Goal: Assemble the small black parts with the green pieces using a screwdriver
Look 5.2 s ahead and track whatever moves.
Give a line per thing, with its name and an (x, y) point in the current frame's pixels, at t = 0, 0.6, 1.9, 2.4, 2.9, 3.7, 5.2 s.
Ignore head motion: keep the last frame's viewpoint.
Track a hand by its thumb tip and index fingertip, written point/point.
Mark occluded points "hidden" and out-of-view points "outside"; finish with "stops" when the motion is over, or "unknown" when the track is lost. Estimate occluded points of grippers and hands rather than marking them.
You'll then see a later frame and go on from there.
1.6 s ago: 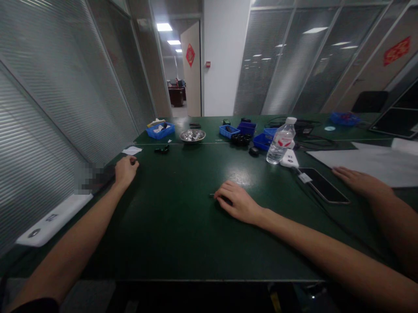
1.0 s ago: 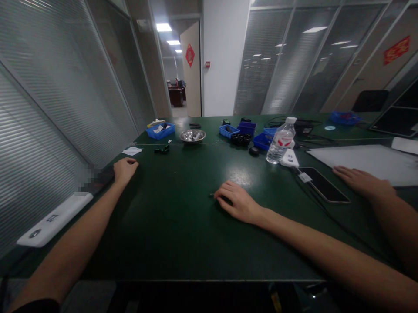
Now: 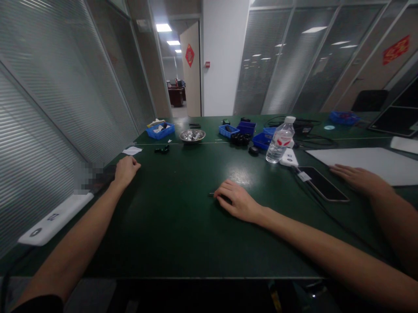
small black plastic part: hidden hidden (142, 162) (149, 160) (209, 196) (210, 204) (214, 222)
tiny green circuit piece: hidden hidden hidden hidden (210, 195) (211, 204) hidden
left hand: (139, 166)/(137, 166) (140, 165)/(137, 165) (139, 164)/(141, 161) (148, 161)/(148, 160) (206, 200)/(207, 195) (208, 209)/(212, 203) (205, 228)/(210, 227)
right hand: (220, 200)/(215, 199) (220, 200)/(216, 199) (220, 200)/(215, 199) (220, 199)/(216, 199) (218, 204)/(216, 197) (217, 211)/(215, 202) (219, 228)/(216, 222)

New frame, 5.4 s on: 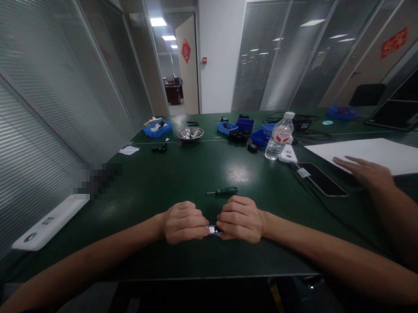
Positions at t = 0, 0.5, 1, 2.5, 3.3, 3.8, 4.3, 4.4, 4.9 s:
small black plastic part: (214, 230) (213, 232) (213, 218) (211, 199) (207, 202) (209, 202) (210, 203) stops
left hand: (201, 237)/(204, 235) (199, 236)/(200, 238) (206, 223)/(209, 218) (207, 204)/(210, 196) (209, 210)/(214, 203) (207, 207)/(212, 200) (208, 209)/(210, 202) stops
right hand: (220, 235)/(216, 234) (223, 236)/(218, 237) (218, 225)/(219, 221) (217, 204)/(214, 197) (215, 210)/(214, 201) stops

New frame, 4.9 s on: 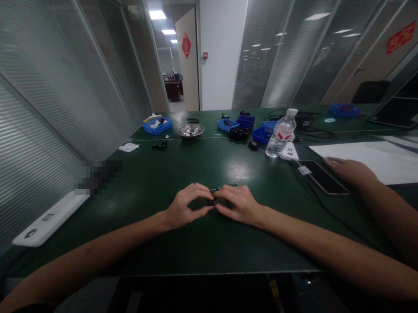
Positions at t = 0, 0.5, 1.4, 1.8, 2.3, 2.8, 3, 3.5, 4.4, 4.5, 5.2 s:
small black plastic part: (214, 201) (211, 196) (211, 198) (211, 198) (209, 194) (204, 191) (200, 194) stops
green-handled screwdriver: (222, 188) hidden hidden hidden hidden (222, 189) (223, 188) (221, 194) (220, 196) stops
tiny green circuit piece: (213, 199) (212, 196) hidden hidden hidden (204, 190) (204, 194) stops
left hand: (210, 209)/(213, 200) (206, 202)/(209, 195) (207, 203)/(211, 196) (209, 206)/(211, 193) (209, 200)/(212, 190) (205, 195)/(207, 191) (205, 198)/(207, 193) (206, 199)/(207, 194) (207, 200)/(207, 196) (207, 200)/(207, 196) (209, 202)/(210, 198)
right hand: (216, 207)/(214, 199) (218, 206)/(215, 195) (220, 203)/(216, 196) (219, 205)/(214, 195) (221, 199)/(213, 194) (224, 194)/(218, 187) (224, 193)/(220, 188) (219, 198)/(217, 194) (217, 197)/(220, 196) stops

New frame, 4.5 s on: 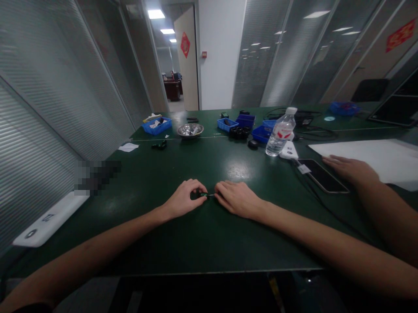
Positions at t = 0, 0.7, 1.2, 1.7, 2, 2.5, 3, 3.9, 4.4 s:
small black plastic part: (198, 195) (199, 195) (199, 196) (199, 196) (200, 198) (202, 197) (202, 197) (207, 195) (209, 196)
left hand: (206, 198)/(207, 195) (208, 200)/(210, 197) (209, 200)/(210, 198) (208, 201)/(211, 199) (210, 205)/(214, 204) (212, 203)/(215, 201) (210, 205)/(213, 195) (204, 197)/(208, 195) (201, 193)/(205, 188)

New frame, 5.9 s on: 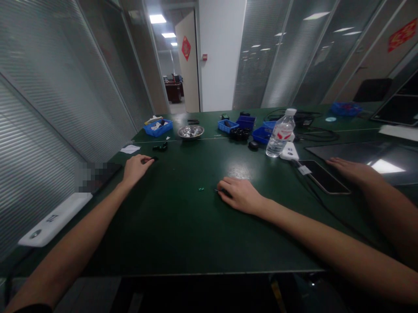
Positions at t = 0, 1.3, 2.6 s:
left hand: (154, 161)/(151, 160) (203, 190)/(205, 189) (146, 160)/(144, 160)

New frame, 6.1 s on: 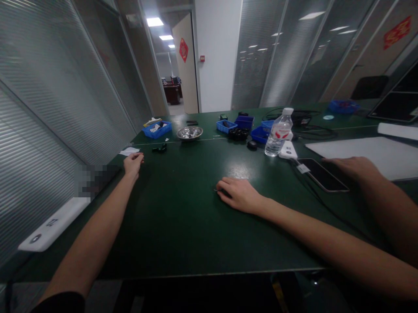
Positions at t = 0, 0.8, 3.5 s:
small black plastic part: (141, 160) (215, 195) (214, 218)
left hand: (144, 157)/(143, 155) (212, 200)/(210, 190) (203, 227)/(204, 223)
right hand: (221, 194)/(220, 192) (217, 203)/(214, 194) (219, 229)/(223, 227)

